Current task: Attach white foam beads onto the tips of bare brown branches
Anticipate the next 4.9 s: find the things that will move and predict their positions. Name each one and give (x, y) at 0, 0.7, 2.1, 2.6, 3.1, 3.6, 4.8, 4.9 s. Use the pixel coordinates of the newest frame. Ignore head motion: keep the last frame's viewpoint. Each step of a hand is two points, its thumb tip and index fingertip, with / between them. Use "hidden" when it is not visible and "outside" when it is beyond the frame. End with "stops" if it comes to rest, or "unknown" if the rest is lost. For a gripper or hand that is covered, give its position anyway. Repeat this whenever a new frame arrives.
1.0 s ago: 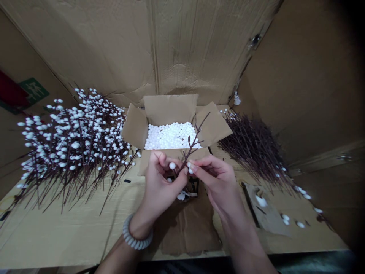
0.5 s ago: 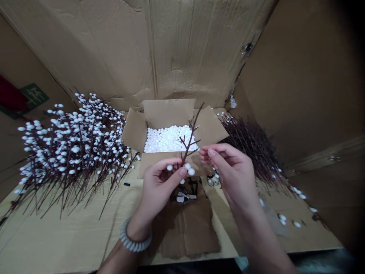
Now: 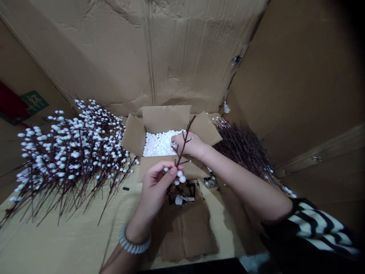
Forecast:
brown branch: (178, 162) (178, 165) (179, 162) (180, 166) stops
white foam bead: hidden hidden (176, 158) (178, 161) (178, 163) (177, 165) stops
white foam bead: hidden hidden hidden (190, 173) (190, 176) (191, 177) (204, 164) (210, 168)
left hand: (178, 167)/(181, 168) (175, 168)/(179, 172) (176, 165)/(183, 172) (178, 167)/(183, 176) (178, 169)/(183, 177) (178, 170)/(183, 177) (183, 173)/(179, 176) (183, 173)/(176, 177)
right hand: (176, 147)/(173, 144) (170, 137)/(167, 135) (175, 161)/(178, 156) (174, 165)/(179, 159) (175, 167)/(180, 163) (177, 168)/(181, 164) (202, 159)/(203, 159) (206, 164)/(209, 164)

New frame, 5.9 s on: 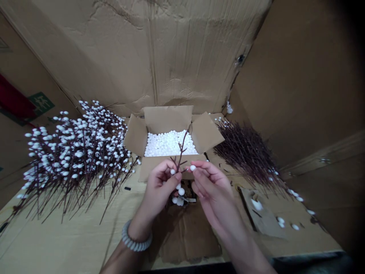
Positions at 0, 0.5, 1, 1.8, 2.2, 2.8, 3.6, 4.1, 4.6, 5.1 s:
white foam bead: (193, 167) (188, 166) (187, 166) (186, 169) (186, 169) (185, 169) (184, 169) (188, 169) (184, 168) (185, 178)
left hand: (184, 173)/(176, 176) (182, 171)/(176, 181) (180, 170)/(175, 183) (180, 171)/(172, 183) (180, 173)/(172, 185) (180, 173)/(172, 184) (181, 171)/(173, 184) (180, 168)/(180, 183) (177, 166)/(177, 172) (176, 165)/(182, 170)
right hand: (193, 168)/(192, 164) (189, 166)/(188, 165) (187, 168)/(186, 165) (187, 169)/(185, 170) (186, 169)/(185, 170) (186, 169)/(185, 172) (184, 170)/(183, 172) (190, 171)/(190, 170) (226, 182)/(225, 181) (215, 200)/(219, 187)

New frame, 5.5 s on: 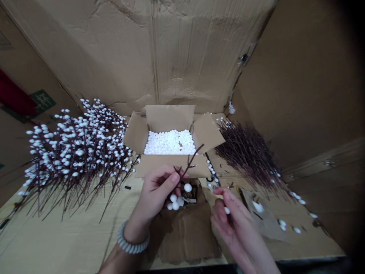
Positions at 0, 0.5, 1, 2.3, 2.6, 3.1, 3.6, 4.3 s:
white foam bead: (227, 211) (199, 172) (188, 169) (186, 174) (186, 174) (184, 169) stops
left hand: (180, 174)/(185, 181) (187, 177)/(189, 192) (184, 176)/(186, 192) (185, 176)/(185, 191) (187, 175)/(186, 191) (183, 174)/(181, 188) stops
right hand: (221, 191)/(215, 192) (200, 167)/(199, 170) (190, 171)/(193, 168) (186, 175)/(186, 173) (186, 175)/(185, 175) (190, 169)/(186, 167) (177, 146)/(171, 143) (174, 150)/(167, 150)

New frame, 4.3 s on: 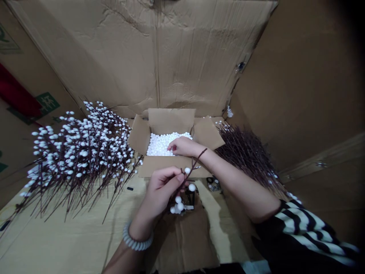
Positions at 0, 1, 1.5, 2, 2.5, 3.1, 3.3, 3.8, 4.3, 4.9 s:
brown branch: (185, 180) (183, 180) (183, 182) (184, 184) (184, 183) (185, 182) (184, 182) (183, 182) (184, 182) (177, 180)
white foam bead: (192, 187) (189, 188) (190, 190) (191, 192) (190, 190) (191, 189) (191, 188) (191, 188) (192, 188) (185, 184)
white foam bead: (187, 170) (186, 171) (187, 173) (189, 175) (189, 176) (189, 174) (188, 174) (188, 174) (188, 174) (180, 168)
white foam bead: hidden (177, 163) (182, 165) (183, 169) (183, 170) (183, 169) (183, 168) (183, 169) (183, 170) (173, 168)
left hand: (186, 174)/(186, 188) (184, 173)/(182, 188) (185, 174)/(181, 190) (186, 176)/(184, 190) (187, 175)/(182, 188) (187, 174)/(183, 189) (188, 174)/(183, 188) (186, 174)/(183, 189) (187, 173)/(183, 188) (183, 167)/(179, 178)
right hand: (175, 152)/(168, 151) (177, 166)/(175, 159) (181, 167)/(181, 163) (183, 172)/(185, 166) (186, 174)/(185, 168) (185, 171)/(186, 165) (183, 173)/(186, 165) (184, 174)/(187, 167) (184, 174)/(187, 168) (184, 142)/(181, 141)

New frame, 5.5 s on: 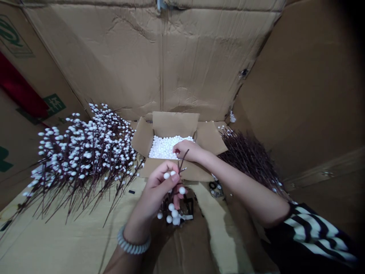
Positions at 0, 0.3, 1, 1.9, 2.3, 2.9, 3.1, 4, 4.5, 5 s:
white foam bead: hidden hidden hidden (189, 154) (187, 166) (187, 169) (187, 168) (188, 167) (186, 168) (186, 170)
right hand: (178, 155)/(173, 154) (177, 149)/(173, 147) (175, 154)/(172, 155) (188, 155)/(187, 153) (189, 167)/(188, 166) (189, 169)/(187, 168) (188, 167)/(187, 168) (190, 167)/(189, 168) (188, 169)/(186, 168) (188, 170)/(184, 168)

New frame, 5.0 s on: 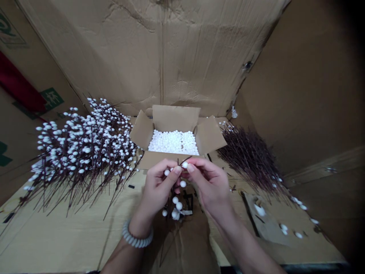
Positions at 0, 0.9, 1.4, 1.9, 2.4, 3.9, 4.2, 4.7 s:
brown branch: (174, 182) (173, 182) (173, 183) (173, 182) (175, 187) (174, 189) stops
white foam bead: (183, 183) (183, 183) (182, 182) (182, 181) (182, 191) (181, 194) stops
white foam bead: (185, 165) (185, 164) (184, 163) (183, 164) (188, 172) (190, 174) stops
white foam bead: hidden hidden hidden hidden (196, 162) (185, 163) stops
left hand: (181, 167)/(181, 174) (182, 167)/(182, 175) (182, 166)/(182, 173) (181, 165)/(181, 172) (183, 171)/(182, 182) (185, 172)/(184, 183) stops
right hand: (187, 165)/(183, 163) (186, 166)/(185, 164) (184, 166)/(183, 165) (183, 165)/(182, 165) (194, 156)/(192, 157) (187, 164)/(187, 161) (187, 166)/(188, 162) (189, 166)/(190, 163)

